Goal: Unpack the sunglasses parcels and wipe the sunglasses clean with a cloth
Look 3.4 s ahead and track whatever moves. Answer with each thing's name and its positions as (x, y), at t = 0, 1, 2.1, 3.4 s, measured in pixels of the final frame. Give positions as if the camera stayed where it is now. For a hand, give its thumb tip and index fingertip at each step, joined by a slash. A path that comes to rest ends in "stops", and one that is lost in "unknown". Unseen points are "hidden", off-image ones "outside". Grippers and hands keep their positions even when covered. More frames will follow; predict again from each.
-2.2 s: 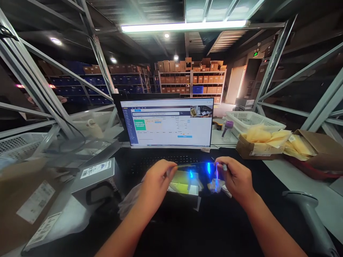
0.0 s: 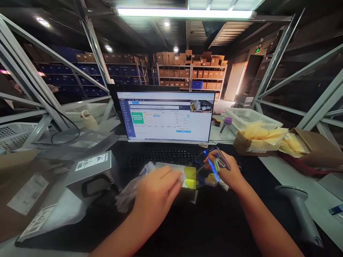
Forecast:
sunglasses with mirrored lens: (203, 171) (212, 160) (216, 162) (247, 196)
left hand: (178, 178)/(179, 183) (191, 168)/(193, 177) (194, 172)/(195, 183) (235, 210)/(244, 215)
right hand: (208, 157)/(208, 161) (240, 157)/(238, 175) (250, 163)/(238, 173) outside

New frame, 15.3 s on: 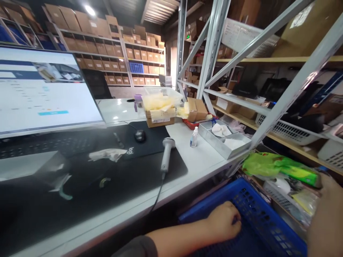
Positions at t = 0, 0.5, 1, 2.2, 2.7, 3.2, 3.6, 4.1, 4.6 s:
green and yellow tissue pack: hidden (264, 199) (187, 195) (189, 173) (193, 166) (196, 161) (196, 158) stops
green plastic bag: (263, 163) (269, 168) stops
left hand: (240, 228)/(243, 225) (235, 236)/(224, 202) (186, 181)/(184, 174) unknown

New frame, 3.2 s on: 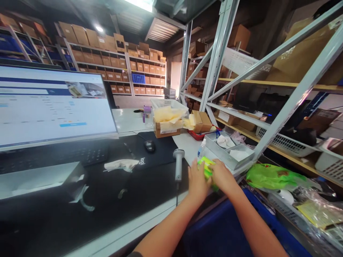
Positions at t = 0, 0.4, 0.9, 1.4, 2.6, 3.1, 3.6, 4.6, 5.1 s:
sunglasses with mirrored lens: (103, 197) (103, 197) (103, 197) (103, 197) (103, 197) (103, 197) (87, 202) (108, 171) (97, 177)
green and yellow tissue pack: (207, 171) (207, 168) (206, 167) (206, 165) (209, 164) (204, 165) stops
white tissue sheet: hidden hidden hidden hidden (227, 145) (212, 163) (166, 188) (85, 192) (81, 192)
left hand: (209, 179)/(202, 163) (210, 180)/(202, 166) (210, 184)/(203, 168) (207, 180)/(211, 169) (212, 179)/(214, 169) (122, 202)/(121, 181) (111, 191)/(117, 179) (79, 194)/(86, 177) (71, 193)/(73, 175)
right hand: (212, 171)/(207, 169) (213, 165)/(208, 162) (212, 162)/(210, 161) (209, 160)/(210, 160) (234, 142)/(236, 136) (214, 171)/(213, 160) (169, 187)/(170, 178) (77, 190)/(81, 188) (70, 188)/(92, 196)

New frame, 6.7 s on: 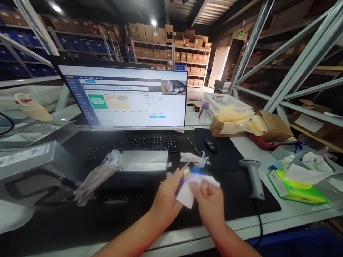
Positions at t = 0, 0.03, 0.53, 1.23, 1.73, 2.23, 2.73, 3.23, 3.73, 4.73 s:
sunglasses with mirrored lens: (194, 171) (195, 171) (194, 182) (199, 198) (198, 199) (197, 198) (191, 194) (192, 192) (213, 163) (218, 168)
white tissue sheet: (195, 188) (197, 186) (243, 177) (212, 200) (218, 205) (217, 204) (212, 204) (211, 197) (218, 177) (216, 187)
left hand: (184, 188)/(188, 170) (184, 189)/(189, 171) (179, 186)/(193, 173) (195, 187)/(201, 182) (193, 189)/(197, 183) (192, 186)/(196, 181) (188, 185)/(193, 181) (190, 182)/(196, 178) (187, 181)/(194, 157) (199, 184)/(206, 180)
right hand: (193, 182)/(208, 199) (195, 180)/(210, 195) (242, 176)/(253, 184) (206, 203)/(228, 212) (207, 206)/(227, 211) (207, 208)/(224, 215) (203, 209)/(222, 210) (204, 198)/(215, 213) (213, 174)/(225, 185) (214, 182)/(220, 199)

